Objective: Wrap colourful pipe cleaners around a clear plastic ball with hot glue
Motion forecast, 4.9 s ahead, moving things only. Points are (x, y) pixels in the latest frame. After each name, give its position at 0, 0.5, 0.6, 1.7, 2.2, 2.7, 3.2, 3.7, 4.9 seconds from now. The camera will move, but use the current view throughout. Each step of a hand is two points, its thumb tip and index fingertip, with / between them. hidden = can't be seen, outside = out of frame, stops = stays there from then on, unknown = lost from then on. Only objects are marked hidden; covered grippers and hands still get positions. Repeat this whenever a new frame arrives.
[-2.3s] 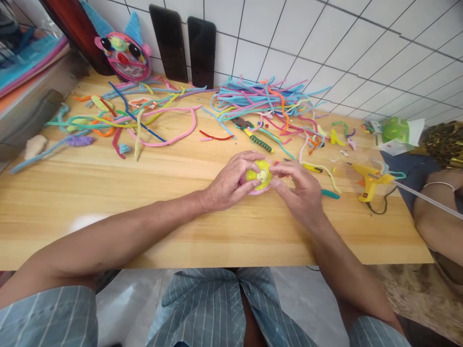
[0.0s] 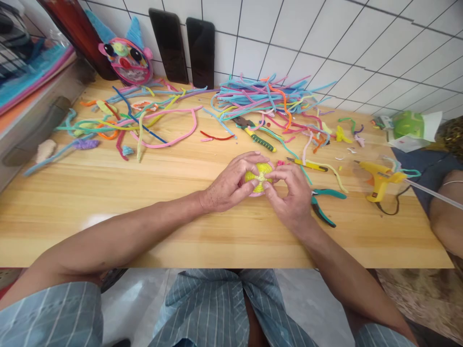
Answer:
right hand: (265, 181)/(264, 179) (265, 182)/(262, 177) (265, 183)/(262, 178) (264, 183)/(260, 182) (264, 183)/(258, 179) (264, 183)/(261, 177) (265, 183)/(260, 177) (264, 184)/(258, 182) (262, 190)/(262, 180)

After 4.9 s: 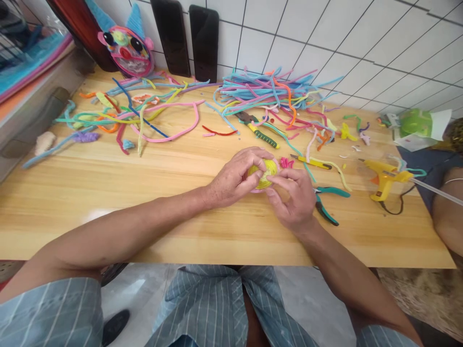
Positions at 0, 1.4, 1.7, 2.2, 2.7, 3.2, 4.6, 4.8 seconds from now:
left hand: (263, 173)/(264, 173) (264, 179)/(263, 172) (263, 175)/(263, 173) (262, 175)/(261, 170) (263, 177)/(260, 168) (261, 174)/(259, 167) (261, 169)/(261, 164) (257, 168)/(263, 157)
right hand: (266, 186)/(266, 176) (263, 172)/(271, 155) (264, 170)/(270, 154) (262, 172)/(266, 150) (237, 192)/(265, 148) (237, 185)/(258, 144) (254, 180)/(255, 163) (253, 179)/(253, 161)

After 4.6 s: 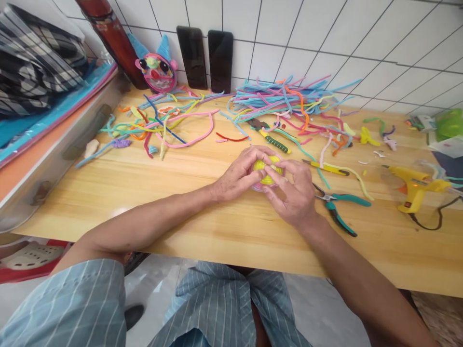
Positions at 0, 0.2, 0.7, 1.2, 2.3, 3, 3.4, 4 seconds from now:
clear plastic ball wrapped with pipe cleaners: (266, 173) (265, 172) (267, 168) (268, 170) (273, 164) (268, 163) (269, 164) (274, 170)
left hand: (269, 173)/(269, 168) (265, 172)/(271, 162) (265, 165)/(266, 148) (271, 172)/(275, 161) (268, 177)/(265, 145) (270, 191)/(263, 140) (267, 193)/(264, 140) (269, 182)/(273, 157)
right hand: (263, 183)/(263, 167) (262, 183)/(261, 165) (263, 183)/(270, 162) (262, 183)/(267, 163) (271, 178)/(285, 150) outside (310, 217)/(319, 167) (272, 191)/(286, 151)

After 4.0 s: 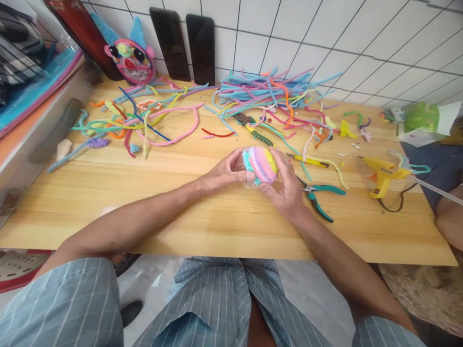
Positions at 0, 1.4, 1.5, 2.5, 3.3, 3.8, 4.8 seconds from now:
left hand: (254, 179)/(259, 153) (261, 190)/(262, 145) (261, 193)/(261, 146) (259, 195)/(259, 142) (261, 194)/(263, 145) (263, 191)/(263, 142) (248, 151)/(252, 138)
right hand: (257, 186)/(270, 147) (244, 193)/(259, 146) (243, 195)/(254, 149) (252, 187)/(254, 141) (252, 189)/(261, 146) (243, 194)/(256, 146) (249, 180)/(266, 143)

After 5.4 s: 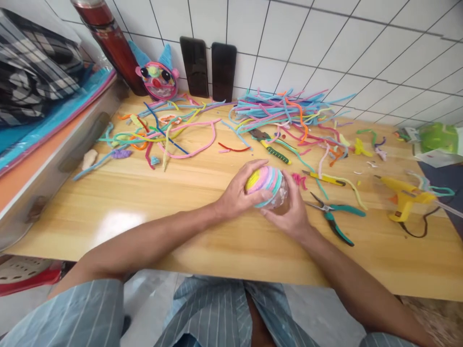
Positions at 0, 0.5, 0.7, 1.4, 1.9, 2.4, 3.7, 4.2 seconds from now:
clear plastic ball wrapped with pipe cleaners: (266, 187) (268, 181) (269, 180) (268, 182) (267, 176) (276, 172) (267, 169) (268, 171)
left hand: (273, 195)/(271, 161) (273, 193)/(263, 158) (270, 186)/(265, 157) (261, 175)/(264, 160) (267, 187)/(259, 151) (257, 163)/(259, 160) (260, 186)/(263, 150) (268, 189)/(263, 153)
right hand: (259, 207)/(284, 170) (259, 203)/(289, 167) (259, 200)/(286, 164) (260, 200)/(285, 165) (265, 198)/(281, 162) (287, 186)/(286, 160) (283, 180)/(283, 162) (282, 181)/(283, 159)

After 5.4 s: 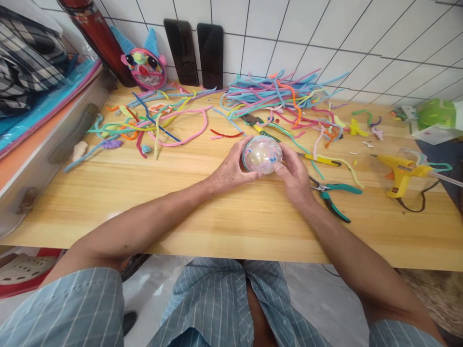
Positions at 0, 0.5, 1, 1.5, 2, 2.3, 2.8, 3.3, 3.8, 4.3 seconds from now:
left hand: (264, 177)/(255, 136) (263, 179)/(256, 136) (260, 161)/(254, 137) (256, 157)/(251, 138) (254, 153)/(251, 140) (257, 155)/(251, 136) (261, 170)/(256, 136) (265, 178)/(264, 138) (269, 180)/(268, 138) (259, 163)/(267, 141)
right hand: (273, 164)/(275, 142) (272, 164)/(273, 142) (284, 155)/(285, 160) (305, 147)/(296, 152) (320, 143)/(299, 154) (291, 150)/(288, 148) (323, 142)/(277, 146) (275, 165)/(278, 142) (279, 162)/(274, 145) (276, 167)/(272, 147)

